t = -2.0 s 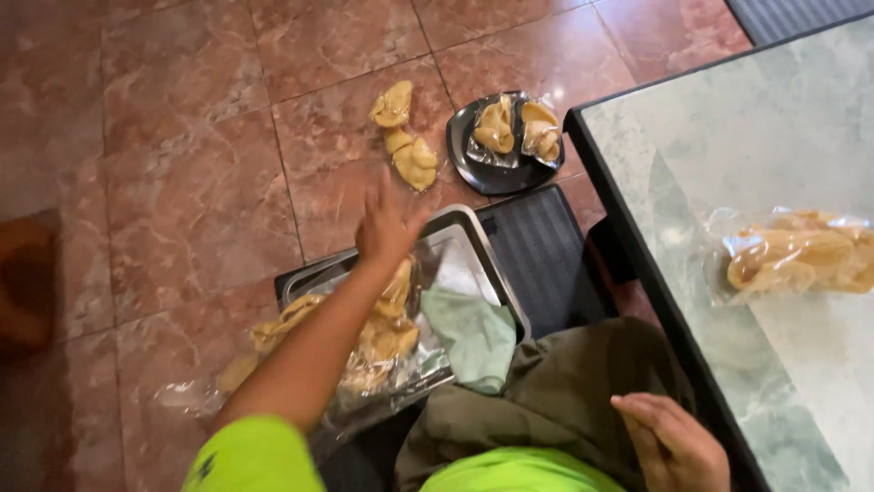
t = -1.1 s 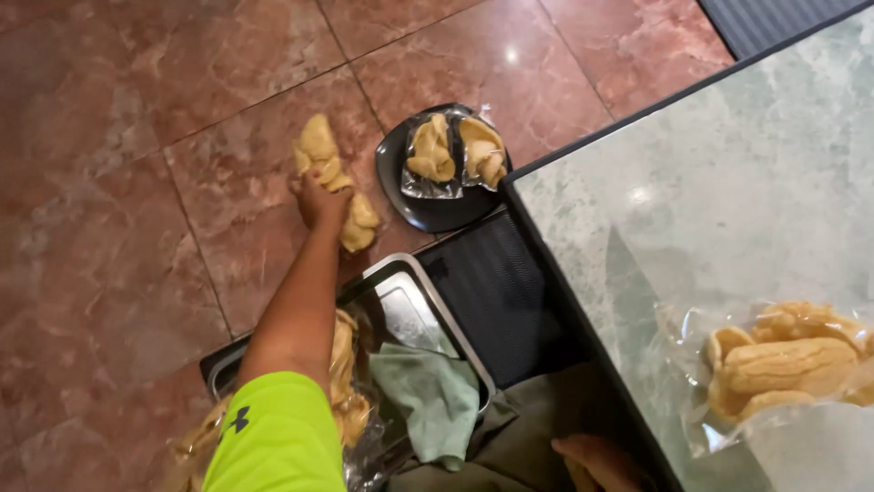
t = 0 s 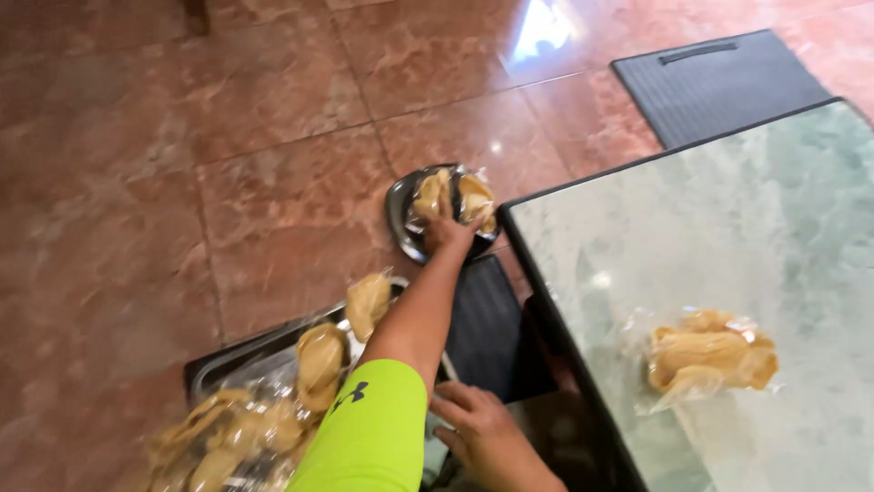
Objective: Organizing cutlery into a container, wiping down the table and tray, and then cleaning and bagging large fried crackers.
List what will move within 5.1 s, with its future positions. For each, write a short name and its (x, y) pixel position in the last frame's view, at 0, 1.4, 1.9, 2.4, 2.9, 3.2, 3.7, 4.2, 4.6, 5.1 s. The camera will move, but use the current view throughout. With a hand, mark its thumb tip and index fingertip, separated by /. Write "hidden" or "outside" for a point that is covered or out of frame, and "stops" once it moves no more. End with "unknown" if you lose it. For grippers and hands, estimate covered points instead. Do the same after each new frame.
stainless steel tray: (294, 390) (294, 390) (344, 391) (351, 398) (346, 392) (343, 385) (315, 347) outside outside outside
light green cloth: (434, 444) (434, 444) (454, 415) (462, 417) (451, 422) (442, 402) (457, 442) outside outside outside
pair of cracker bags: (344, 335) (344, 335) (344, 335) (363, 336) (355, 340) (360, 320) (414, 279) outside hidden outside
pair of cracker bags: (453, 200) (409, 375) (425, 361) (428, 371) (425, 367) (410, 355) (402, 345) outside outside outside
long clear bag with crackers: (171, 465) (171, 465) (189, 438) (183, 491) (182, 474) (151, 460) (259, 489) outside hidden outside
clear bag of fried crackers: (249, 437) (249, 437) (249, 437) (297, 448) (283, 447) (285, 421) (249, 363) outside outside outside
left hand: (487, 214)/(440, 188) (377, 383)/(354, 373) (181, 367)/(182, 378) (84, 446)/(62, 474) outside outside/(130, 491) unknown
right hand: (441, 436)/(432, 401) (457, 412)/(444, 401) (471, 387)/(490, 359) (479, 388)/(489, 371) (472, 393)/(473, 380) (464, 383)/(460, 382) (465, 398)/(454, 395) outside outside outside

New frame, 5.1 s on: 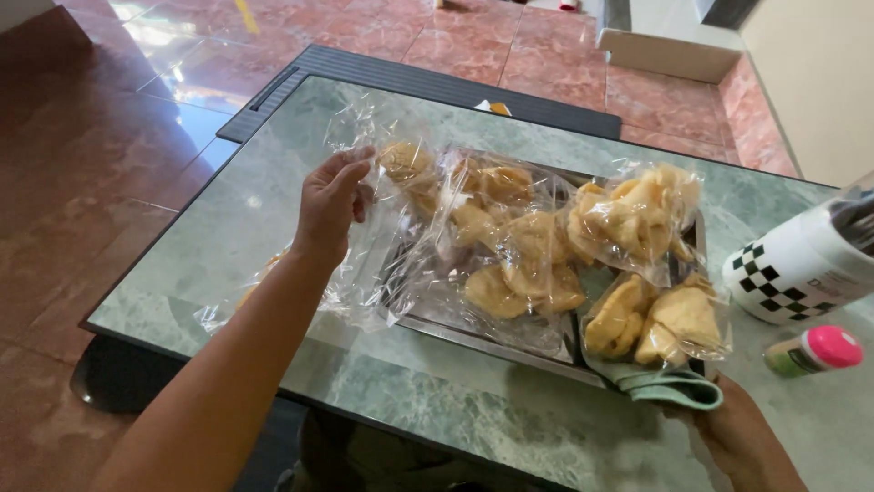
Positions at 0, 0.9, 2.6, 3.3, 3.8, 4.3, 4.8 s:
stainless steel tray: (546, 273) (567, 272) (478, 254) (478, 254) (478, 254) (478, 254) (445, 248)
light green cloth: (658, 383) (652, 346) (780, 396) (814, 415) (855, 438) stops
pair of cracker bags: (635, 216) (611, 208) (554, 203) (554, 203) (554, 203) (554, 203) (528, 191)
pair of cracker bags: (653, 321) (647, 290) (563, 286) (563, 286) (563, 286) (563, 286) (546, 273)
long clear bag with crackers: (399, 167) (256, 173) stops
clear bag of fried crackers: (512, 239) (500, 226) (439, 214) (439, 214) (439, 214) (439, 214) (417, 208)
left hand: (361, 164)/(370, 157) (199, 225)/(177, 215) (578, 424)/(566, 347) (655, 430)/(687, 409) (641, 435)/(657, 411) (379, 284)/(355, 204) (306, 239)/(308, 224)
right hand: (682, 375)/(664, 374) (711, 324)/(698, 316) (856, 431)/(863, 411) (760, 399)/(761, 382) (655, 434)/(662, 407) (700, 337)/(696, 326) (620, 267)/(611, 259)

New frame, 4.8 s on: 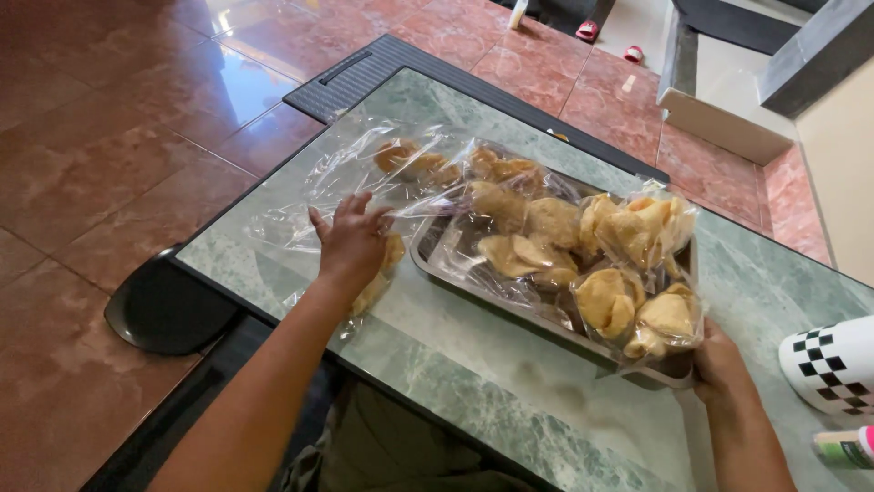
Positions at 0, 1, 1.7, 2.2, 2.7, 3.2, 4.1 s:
stainless steel tray: (560, 267) (688, 180) (752, 149) (827, 143) outside outside outside
pair of cracker bags: (638, 230) (641, 192) (633, 216) (605, 216) (555, 226) (523, 216) (523, 216)
pair of cracker bags: (638, 312) (540, 302) (520, 291) (490, 300) stops
clear bag of fried crackers: (519, 221) (476, 205) (460, 195) (452, 197) stops
left hand: (389, 227)/(393, 213) (358, 213)/(347, 182) (523, 390)/(562, 349) (604, 390)/(664, 330) (606, 339)/(622, 279) (581, 335)/(578, 275) (577, 334)/(576, 287)
right hand: (678, 321)/(668, 312) (699, 302)/(726, 304) (705, 324)/(727, 335) (694, 329)/(703, 349) (781, 371)/(785, 391) (797, 404)/(815, 423) (670, 423)/(694, 434)

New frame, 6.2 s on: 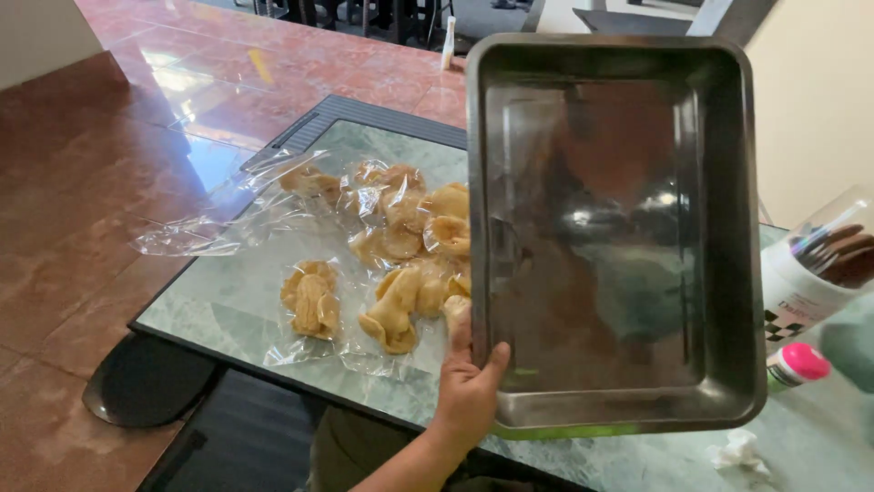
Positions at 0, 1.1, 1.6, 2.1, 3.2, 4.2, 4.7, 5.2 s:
stainless steel tray: (615, 235) (642, 277) (619, 276) (652, 278) (639, 264) (584, 241) (621, 263) (625, 228)
light green cloth: (849, 348) (687, 170) (569, 308) (616, 184) (697, 177) (638, 363) outside hidden
left hand: (504, 345)/(486, 300) (526, 383)/(511, 325) (517, 369)/(503, 323) (526, 381)/(515, 323) (510, 382)/(499, 330) (489, 337)/(470, 297) (479, 356)/(463, 306) (467, 311)/(451, 260)
right hand: (800, 369)/(802, 320) (650, 149)/(686, 128) (535, 350)/(528, 296) (579, 199)/(588, 153) (663, 165)/(679, 122) (616, 383)/(589, 365) outside (789, 337)/(790, 308)

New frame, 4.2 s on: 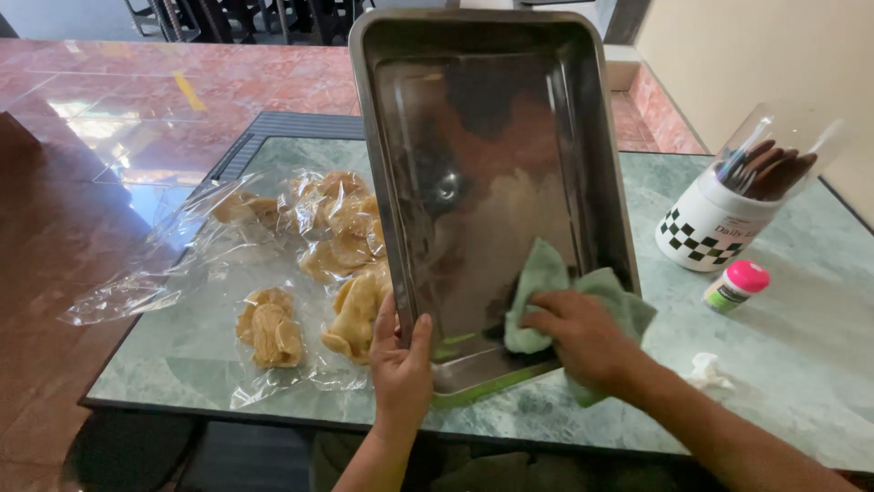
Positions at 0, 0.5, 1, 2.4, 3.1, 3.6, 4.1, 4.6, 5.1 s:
stainless steel tray: (492, 205) (535, 216) (531, 183) (565, 293) (574, 289) (536, 273) stops
light green cloth: (574, 307) (782, 135) hidden (836, 395) (842, 363) hidden hidden hidden hidden
crumpled white tissue: (706, 372) (706, 372) hidden hidden (758, 362) (669, 332) (581, 302) (493, 272) (517, 265)
left hand: (425, 319)/(401, 285) (422, 340)/(398, 296) (395, 301)/(370, 254) (476, 339)/(466, 304) (477, 329)/(471, 306) (471, 333)/(458, 315) (410, 384)/(400, 362) (328, 415)/(321, 402) (332, 407)/(326, 395)
right hand: (557, 331)/(529, 320) (785, 133)/(794, 85) (693, 249)/(692, 222) (847, 365)/(842, 351) (765, 378)/(776, 373) unknown

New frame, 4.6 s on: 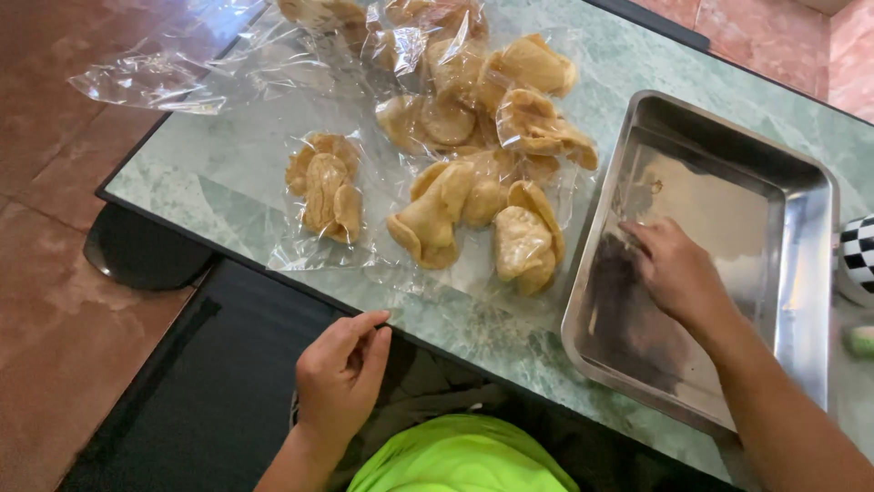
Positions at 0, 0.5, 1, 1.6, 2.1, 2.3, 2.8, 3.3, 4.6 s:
crumpled white tissue: (628, 235) (669, 241) (648, 335) (631, 329) (583, 285) (475, 298) (522, 268) (523, 283) (535, 305)
small bag of fried crackers: (325, 189) (325, 189) (326, 197) (289, 209) (503, 280) (537, 271) (517, 267) (528, 276) (525, 277)
left hand: (387, 331)/(384, 315) (393, 323)/(390, 308) (376, 261)/(304, 191) (276, 257)/(261, 210) (424, 305)/(429, 249) (460, 309)/(472, 257) (454, 312)/(474, 264) (445, 311)/(474, 266) (438, 308)/(470, 262)
right hand: (636, 257)/(623, 229) (667, 257)/(661, 238) (655, 351)/(640, 322) (638, 343)/(637, 311) (580, 318)/(594, 285) (508, 326)/(508, 293) (505, 318)/(504, 288) (534, 311)/(541, 287) (520, 339)/(529, 324)

